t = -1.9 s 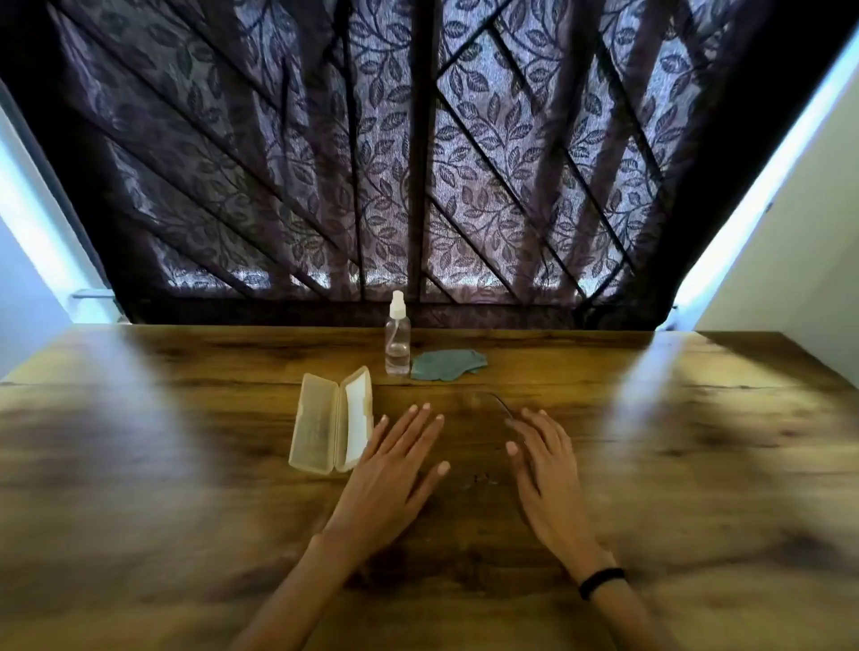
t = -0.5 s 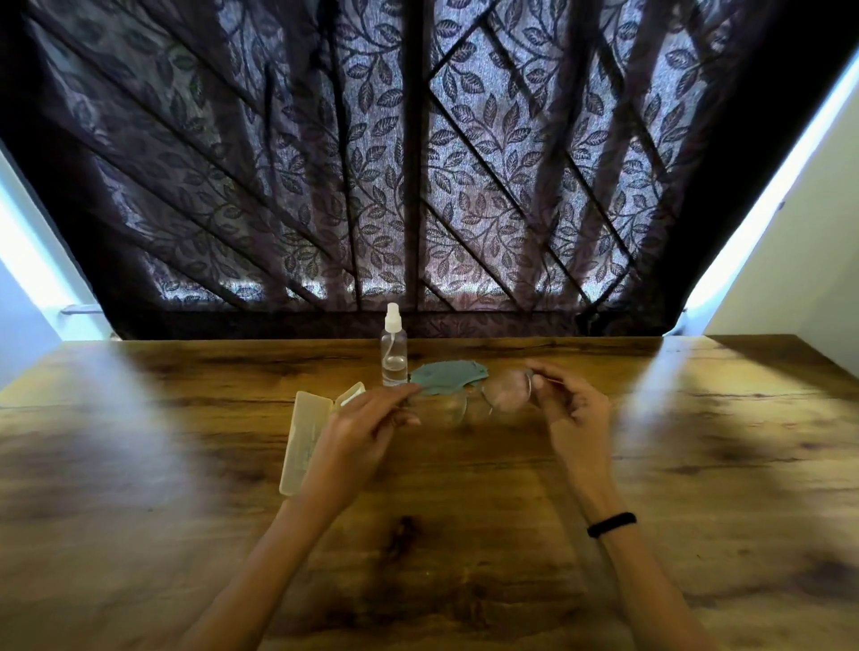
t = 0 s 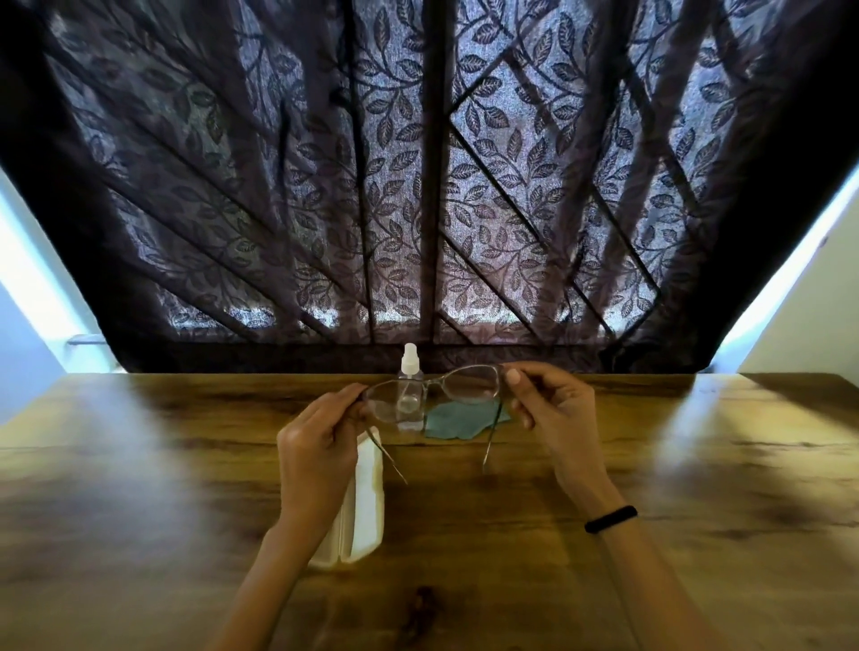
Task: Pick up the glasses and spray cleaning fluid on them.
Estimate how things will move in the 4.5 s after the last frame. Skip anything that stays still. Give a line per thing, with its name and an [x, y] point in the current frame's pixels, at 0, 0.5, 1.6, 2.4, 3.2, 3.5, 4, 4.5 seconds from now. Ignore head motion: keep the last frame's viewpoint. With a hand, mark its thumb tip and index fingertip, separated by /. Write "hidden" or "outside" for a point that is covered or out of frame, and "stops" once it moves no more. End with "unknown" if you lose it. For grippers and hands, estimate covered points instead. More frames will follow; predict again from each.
clear-framed eyeglasses: [434, 391] [373, 368] [444, 367] [460, 378] [449, 375] [447, 373] [428, 354] [393, 367]
small clear spray bottle: [409, 391] [409, 391] [526, 408] [500, 436] [560, 432] [551, 451] [543, 475] [543, 475]
left hand: [356, 413]/[360, 389] [306, 400]/[303, 375] [372, 386]/[375, 360] [381, 398]/[390, 373] [373, 399]/[380, 374] [376, 398]/[376, 375] [353, 391]/[346, 367] [331, 406]/[335, 384]
right hand: [511, 376]/[501, 366] [410, 386]/[418, 371] [505, 387]/[531, 321] [461, 420]/[483, 362] [529, 415]/[575, 364] [522, 445]/[563, 386] [515, 381]/[519, 372] [504, 371]/[502, 376]

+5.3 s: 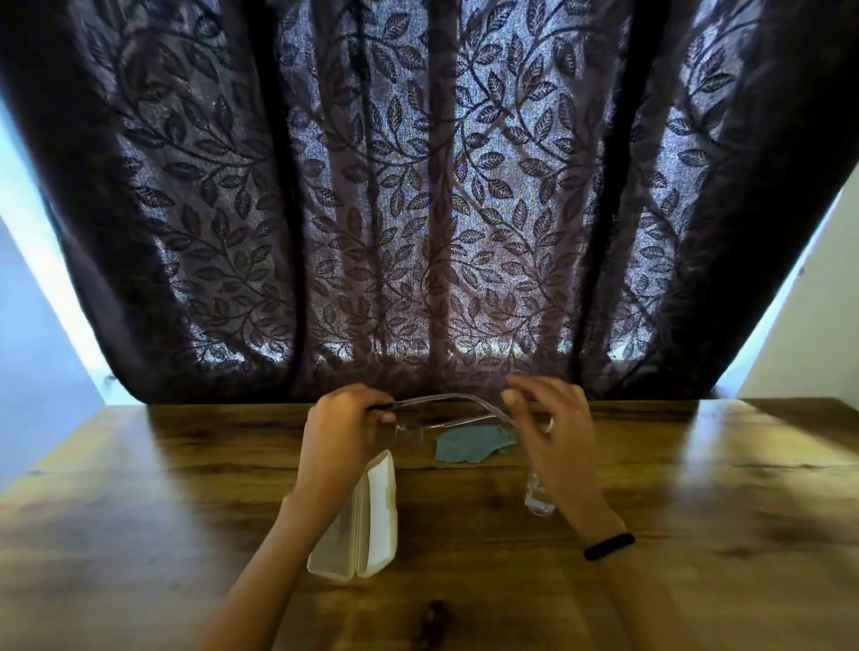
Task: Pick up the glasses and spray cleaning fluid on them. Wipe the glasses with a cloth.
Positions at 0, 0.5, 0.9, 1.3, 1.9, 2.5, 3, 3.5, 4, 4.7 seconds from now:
clear-framed eyeglasses: [432, 421] [431, 433] [434, 432] [431, 431] [435, 431] [434, 429] [429, 423] [420, 413] [404, 411] [417, 413]
small clear spray bottle: [541, 483] [546, 468] [493, 478] [465, 486] [498, 483] [548, 468] [555, 474] stops
teal cleaning cloth: [471, 443] [471, 443] [471, 443] [471, 443] [471, 443] [471, 443] [471, 443] [471, 443] [452, 434] [452, 450]
left hand: [386, 409]/[391, 400] [380, 441]/[383, 425] [391, 442]/[390, 425] [388, 440]/[389, 420] [390, 440]/[389, 417] [386, 439]/[387, 418] [384, 437]/[383, 417] [377, 431]/[372, 411] [360, 428]/[358, 412] [375, 429]/[372, 409]
right hand: [503, 395]/[503, 381] [528, 467]/[561, 412] [463, 467]/[484, 405] [431, 465]/[441, 409] [468, 455]/[484, 410] [525, 445]/[561, 394] [530, 452]/[577, 408] [474, 445]/[465, 436] [484, 436]/[478, 436] [477, 438]/[464, 435]

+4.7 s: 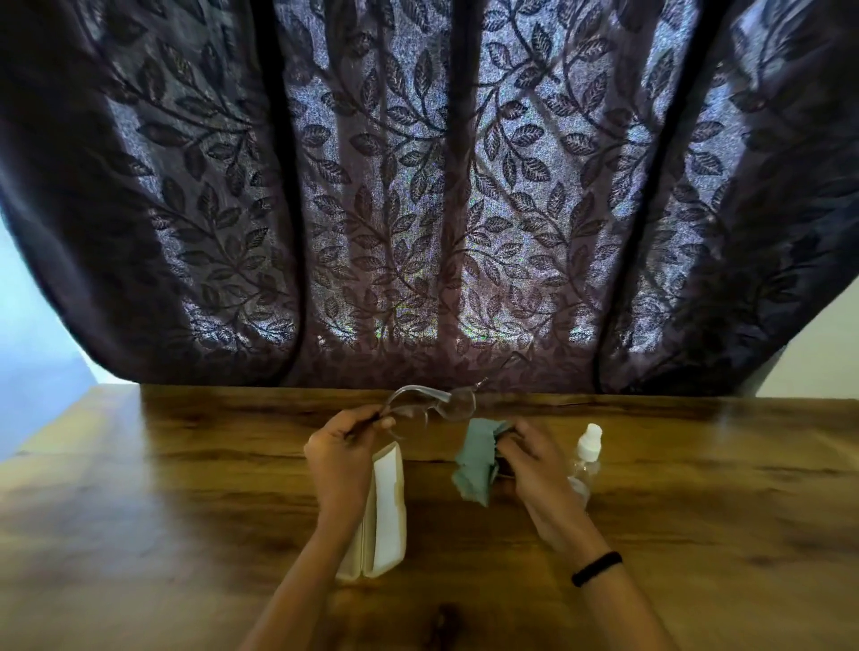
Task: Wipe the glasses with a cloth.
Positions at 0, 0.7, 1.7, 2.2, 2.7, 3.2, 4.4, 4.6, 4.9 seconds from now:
clear-framed eyeglasses: [431, 407] [439, 410] [441, 406] [443, 400] [440, 396] [440, 407] [451, 409] [450, 411] [444, 413]
teal cleaning cloth: [479, 459] [426, 436] [424, 433] [424, 430] [429, 420] [443, 446] [489, 419] [475, 418] [474, 417]
right hand: [493, 436]/[480, 432] [435, 416]/[430, 405] [423, 438]/[430, 419] [413, 442]/[401, 408] [421, 435]/[415, 402] [458, 445]/[429, 423] [488, 417]/[479, 403] [476, 424]/[462, 411] [490, 437]/[466, 428]

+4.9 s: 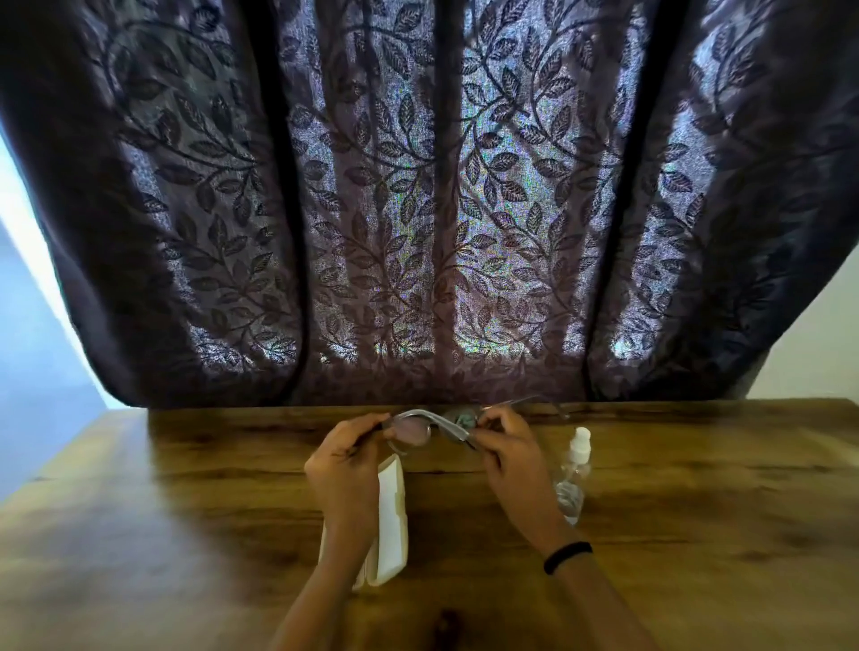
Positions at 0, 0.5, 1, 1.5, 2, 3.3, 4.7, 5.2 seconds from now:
clear-framed eyeglasses: [439, 421] [443, 419] [425, 410] [436, 417] [441, 430] [415, 406] [461, 411] [475, 414]
teal cleaning cloth: [466, 423] [466, 417] [491, 444] [511, 503] [511, 503] [511, 503] [459, 423] [484, 416]
left hand: [377, 435]/[384, 410] [387, 434]/[393, 412] [373, 430]/[366, 401] [382, 433]/[379, 412] [402, 436]/[348, 394] [429, 414]/[437, 400] [438, 425]/[443, 405] [449, 425]/[449, 410]
right hand: [484, 444]/[461, 436] [477, 430]/[455, 414] [502, 453]/[480, 436] [501, 404]/[496, 393] [487, 392]/[487, 386] [491, 445]/[487, 442] [449, 414]/[438, 400] [474, 407]/[465, 400]

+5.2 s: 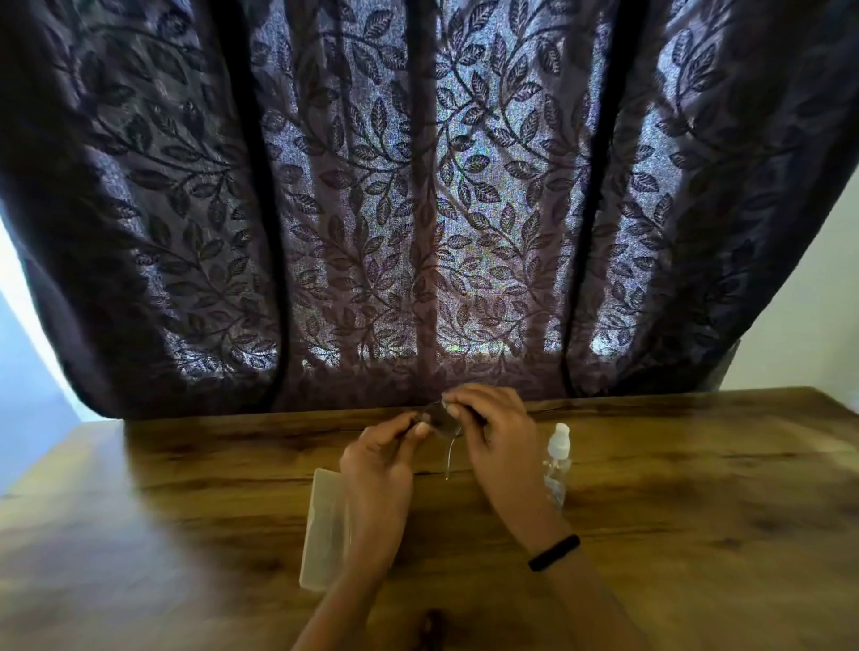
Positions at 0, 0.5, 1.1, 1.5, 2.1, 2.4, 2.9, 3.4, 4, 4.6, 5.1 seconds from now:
clear-framed eyeglasses: [454, 413] [457, 412] [439, 410] [452, 417] [452, 420] [445, 423] [447, 424] [447, 434] [444, 429] [443, 428] [430, 415]
teal cleaning cloth: [463, 415] [471, 419] [481, 450] [498, 411] [503, 408] [471, 423] [499, 414] [471, 423] [472, 428] [500, 422] [490, 417]
left hand: [428, 425]/[428, 411] [420, 430]/[424, 419] [399, 437]/[400, 422] [406, 443]/[405, 422] [404, 444]/[405, 429] [404, 442]/[403, 429] [400, 451]/[399, 429] [403, 454]/[405, 439] [401, 447]/[403, 429] [396, 450]/[399, 436] [376, 447]/[384, 431]
right hand: [453, 406]/[444, 399] [465, 416]/[454, 406] [471, 427]/[464, 415] [481, 392]/[474, 386] [488, 401]/[483, 391] [457, 415]/[446, 405] [485, 400]/[479, 392] [451, 412]/[445, 404] [454, 423]/[449, 408] [478, 412]/[476, 402] [497, 397]/[495, 377]

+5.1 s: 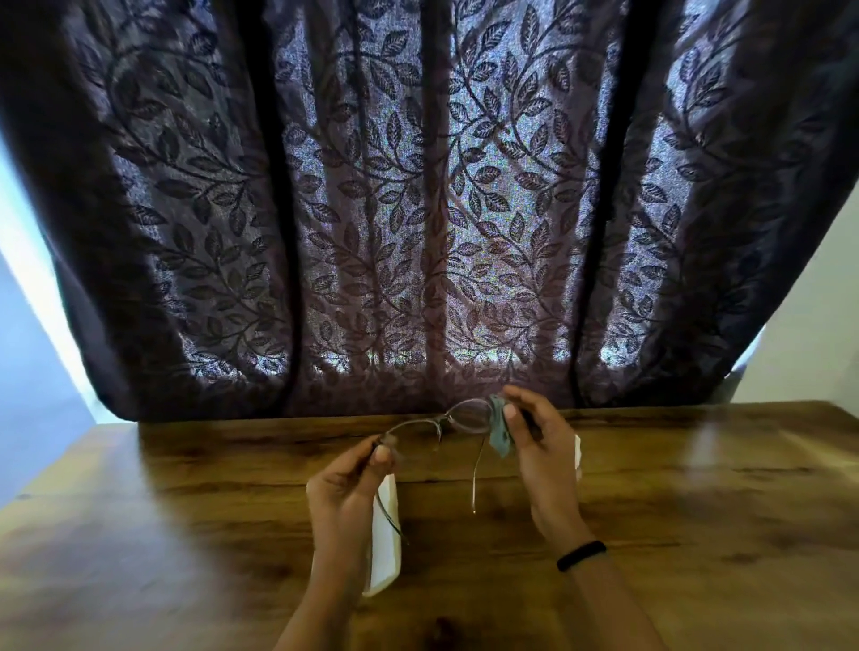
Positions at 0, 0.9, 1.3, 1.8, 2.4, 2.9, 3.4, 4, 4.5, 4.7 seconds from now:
clear-framed eyeglasses: [442, 423] [450, 430] [446, 418] [449, 418] [450, 420] [437, 409] [440, 406] [459, 404] [437, 425] [440, 426]
teal cleaning cloth: [501, 425] [487, 457] [472, 512] [489, 489] [502, 421] [484, 498] [483, 519] [476, 520] [456, 568] [453, 568]
left hand: [388, 453]/[397, 438] [394, 449]/[405, 433] [388, 439]/[397, 424] [390, 443]/[404, 433] [393, 447]/[404, 431] [381, 436]/[391, 422] [392, 440]/[401, 428] [393, 435]/[412, 427] [409, 429]/[418, 417] [401, 430]/[414, 428]
right hand: [507, 406]/[505, 386] [482, 435]/[495, 430] [469, 485]/[481, 481] [481, 467]/[496, 458] [490, 411]/[504, 398] [478, 474]/[488, 463] [475, 490]/[482, 489] [466, 490]/[472, 490] [429, 535]/[432, 528] [429, 535]/[431, 529]

